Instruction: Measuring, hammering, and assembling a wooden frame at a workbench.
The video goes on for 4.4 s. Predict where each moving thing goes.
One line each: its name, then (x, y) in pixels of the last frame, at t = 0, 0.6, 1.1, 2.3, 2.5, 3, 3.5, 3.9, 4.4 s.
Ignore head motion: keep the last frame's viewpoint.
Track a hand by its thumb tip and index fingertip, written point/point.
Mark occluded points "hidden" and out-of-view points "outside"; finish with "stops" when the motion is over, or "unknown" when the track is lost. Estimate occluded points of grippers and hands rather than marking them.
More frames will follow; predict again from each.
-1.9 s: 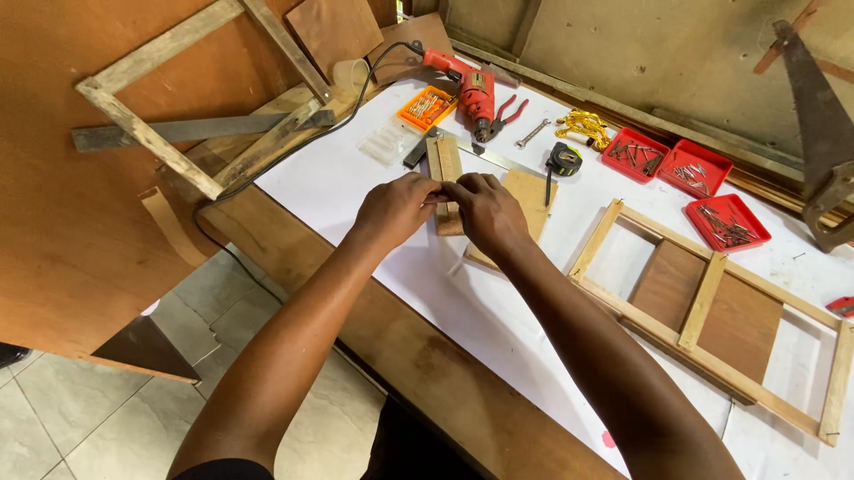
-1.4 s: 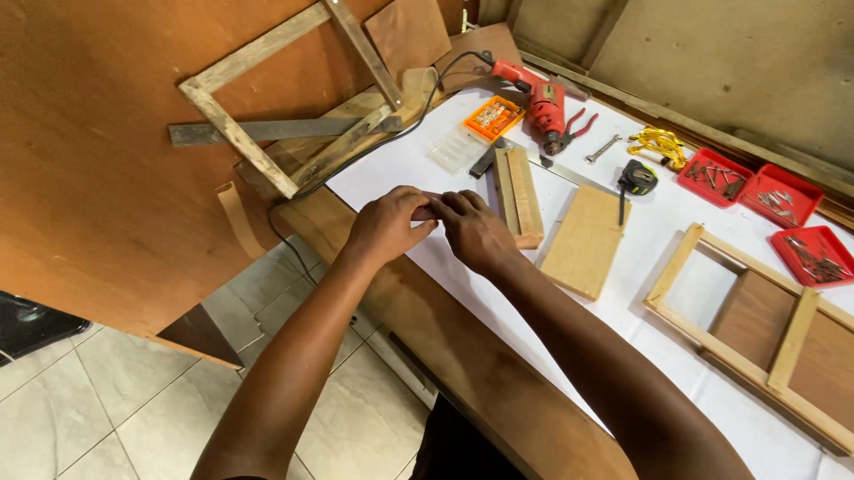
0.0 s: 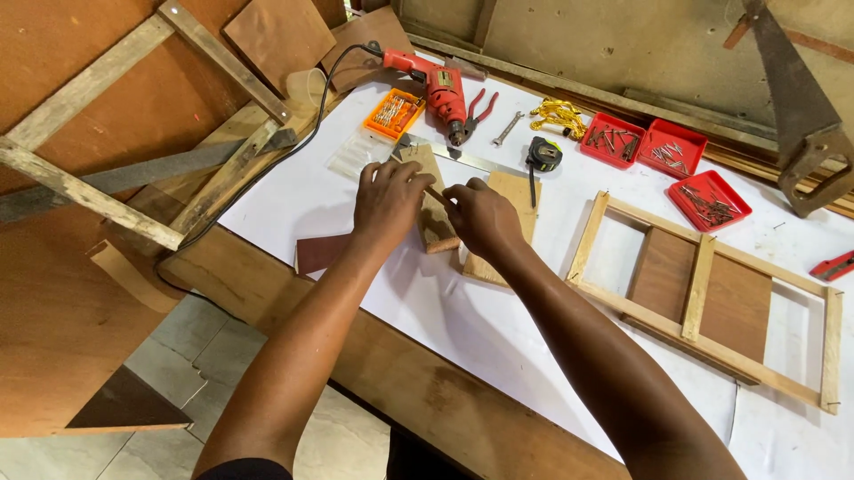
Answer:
thin wooden strip: (435, 195) (431, 200) (429, 201) (418, 189) (441, 171) (630, 200) (785, 263) (797, 284) (764, 295)
left hand: (418, 192)/(429, 177) (411, 208)/(425, 179) (404, 202)/(411, 193) (392, 182)/(390, 171) (409, 151)/(406, 145) (596, 173)/(586, 141) (778, 260)/(745, 203) (783, 279)/(769, 235) (752, 284)/(751, 254)
right hand: (448, 205)/(445, 198) (449, 195)/(445, 191) (451, 206)/(448, 201) (458, 197)/(456, 190) (472, 205)/(471, 179) (636, 246)/(650, 228) (762, 314)/(777, 294) (770, 323)/(793, 285) (738, 319)/(771, 292)

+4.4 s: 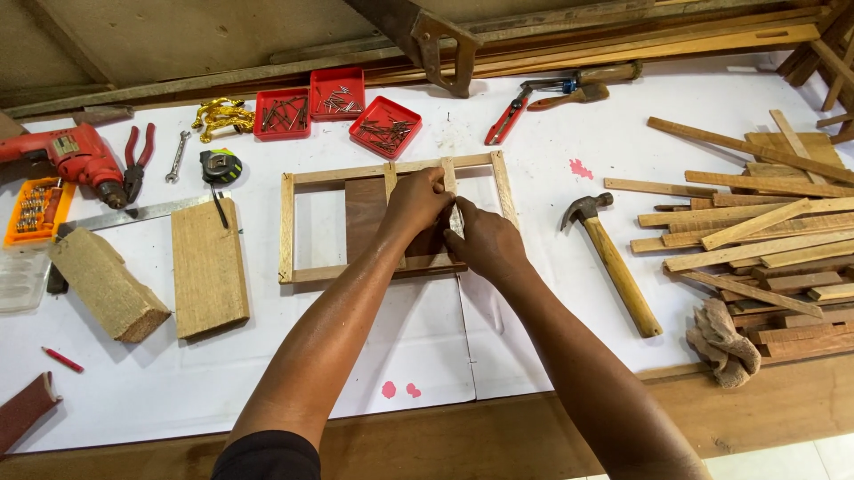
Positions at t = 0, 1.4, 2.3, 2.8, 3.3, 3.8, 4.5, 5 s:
wide light wooden board: (209, 267) (201, 272) (192, 255) (183, 229) (288, 207) (471, 178) (590, 119) (579, 125)
left hand: (451, 197)/(443, 171) (204, 295)/(173, 281) (189, 271)/(153, 238) (190, 255)/(121, 222) (225, 200)/(223, 182) (451, 196)/(408, 116) (557, 159)/(560, 89) (558, 160)/(550, 103)
right hand: (445, 238)/(460, 198) (207, 305)/(224, 276) (194, 274)/(204, 253) (201, 293)/(236, 194) (330, 271)/(313, 169) (519, 229)/(495, 154) (621, 154)/(601, 92) (617, 146)/(584, 102)

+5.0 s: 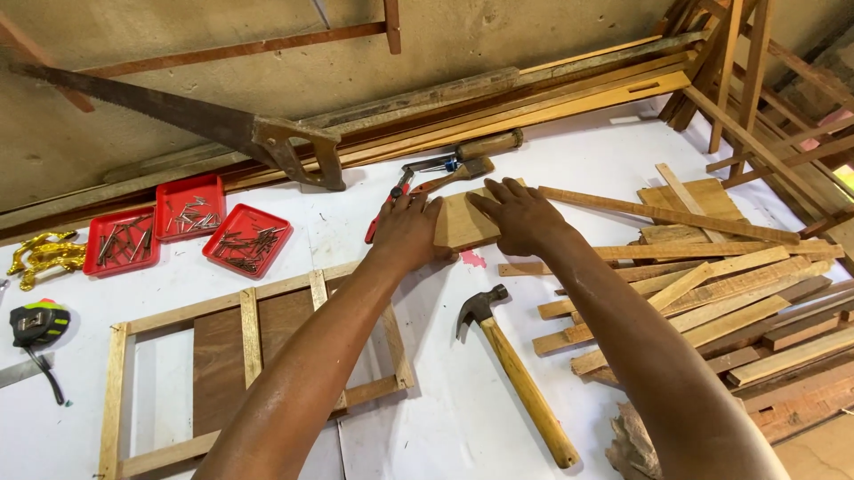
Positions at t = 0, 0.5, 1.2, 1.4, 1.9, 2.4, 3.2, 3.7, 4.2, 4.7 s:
thin wooden strip: (328, 333) (328, 333) (328, 333) (328, 333) (312, 347) (307, 344) (313, 340) stops
wide light wooden board: (470, 219) (494, 204) stops
left hand: (453, 260)/(436, 199) (391, 294)/(382, 251) (279, 457)/(273, 417) (267, 450)/(268, 422) (243, 450)/(247, 417) (311, 432)/(302, 418) (315, 431)/(307, 420) stops
right hand: (512, 236)/(470, 194) (412, 303)/(391, 265) (361, 424)/(344, 397) (356, 420)/(344, 395) (328, 418)/(323, 401) (321, 423)/(320, 406) (328, 421)/(326, 406) stops

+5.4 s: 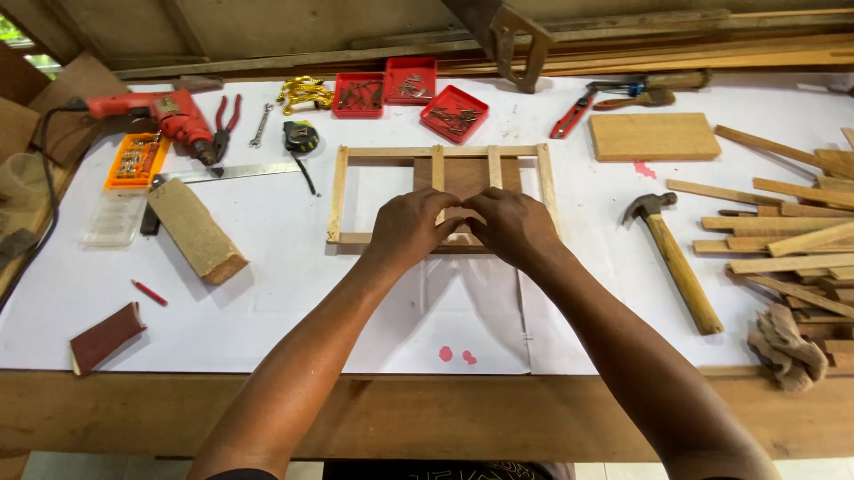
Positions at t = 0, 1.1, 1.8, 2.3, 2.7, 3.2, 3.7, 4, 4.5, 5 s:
black and green tape measure: (300, 137) (287, 119) (292, 122) (382, 121) (450, 147) (405, 208) (406, 216) (401, 219) (392, 223) (393, 224)
left hand: (465, 222)/(453, 204) (293, 144)/(273, 97) (320, 149)/(288, 88) (384, 142)/(399, 90) (478, 164)/(467, 144) (433, 227)/(415, 212) (436, 215)/(411, 219) (430, 216)/(401, 224) (418, 220)/(391, 228) (417, 220)/(392, 231)
right hand: (466, 221)/(466, 208) (289, 126)/(288, 107) (285, 132)/(303, 105) (406, 113)/(404, 107) (477, 150)/(480, 152) (536, 223)/(538, 218) (541, 223)/(545, 219) (527, 227)/(533, 223) (507, 228)/(513, 223) (503, 230)/(512, 228)

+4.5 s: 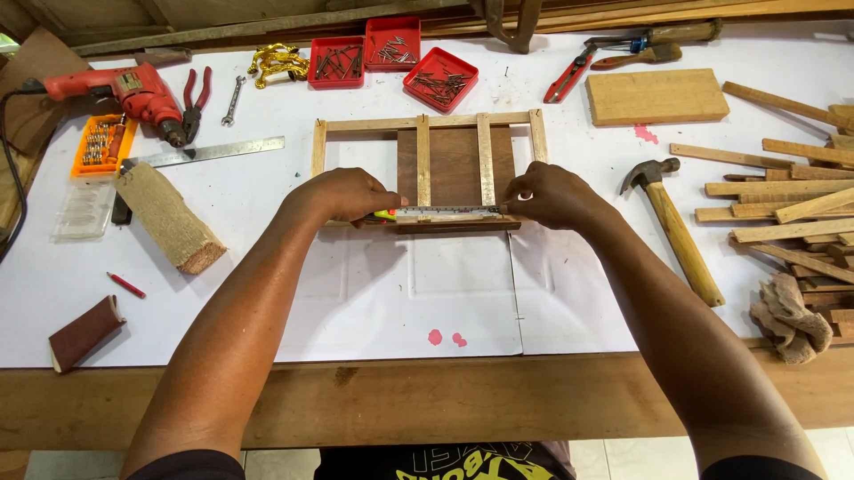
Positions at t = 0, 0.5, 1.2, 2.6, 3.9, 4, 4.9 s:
black and green tape measure: (380, 211) (382, 211) (379, 211) (378, 123) (269, 165) (255, 167) (240, 189)
left hand: (408, 206)/(381, 216) (407, 207)/(381, 219) (405, 207)/(380, 215) (399, 107)/(376, 129) (281, 186)/(264, 150) (264, 185)/(246, 150) (354, 144)/(351, 107)
right hand: (505, 208)/(511, 202) (501, 211)/(509, 207) (499, 209)/(506, 203) (487, 115)/(494, 113) (269, 159)/(282, 151) (256, 164)/(268, 155) (379, 125)/(378, 112)

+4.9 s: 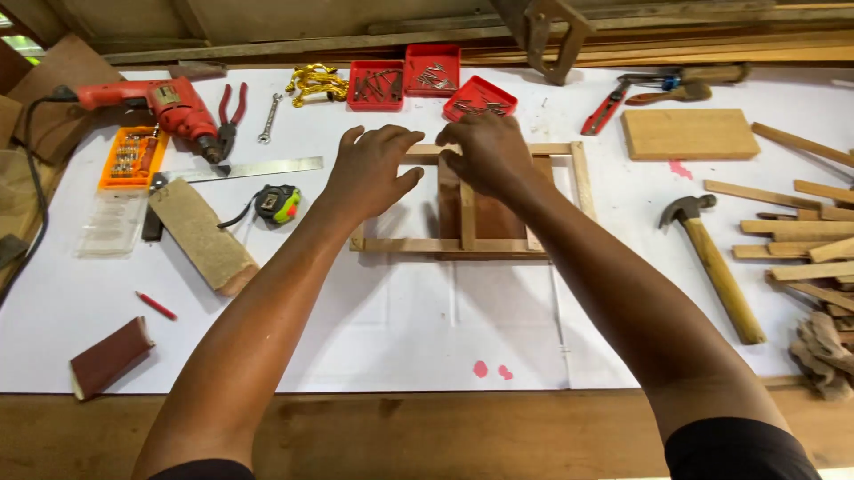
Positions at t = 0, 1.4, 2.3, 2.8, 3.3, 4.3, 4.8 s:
thin wooden strip: (534, 240) (534, 240) (534, 240) (524, 204) (531, 203) stops
small metal nail: hidden hidden (541, 111) (543, 126) (544, 140) hidden hidden
left hand: (418, 173)/(417, 136) (483, 81)/(483, 88) (541, 140)/(538, 108) (542, 175)/(530, 147) (545, 170)/(532, 146) stops
right hand: (445, 156)/(443, 142) (501, 90)/(510, 88) (548, 113)/(550, 110) (572, 123)/(574, 118) (547, 133)/(545, 133) (542, 140)/(545, 134) (543, 140)/(545, 133)

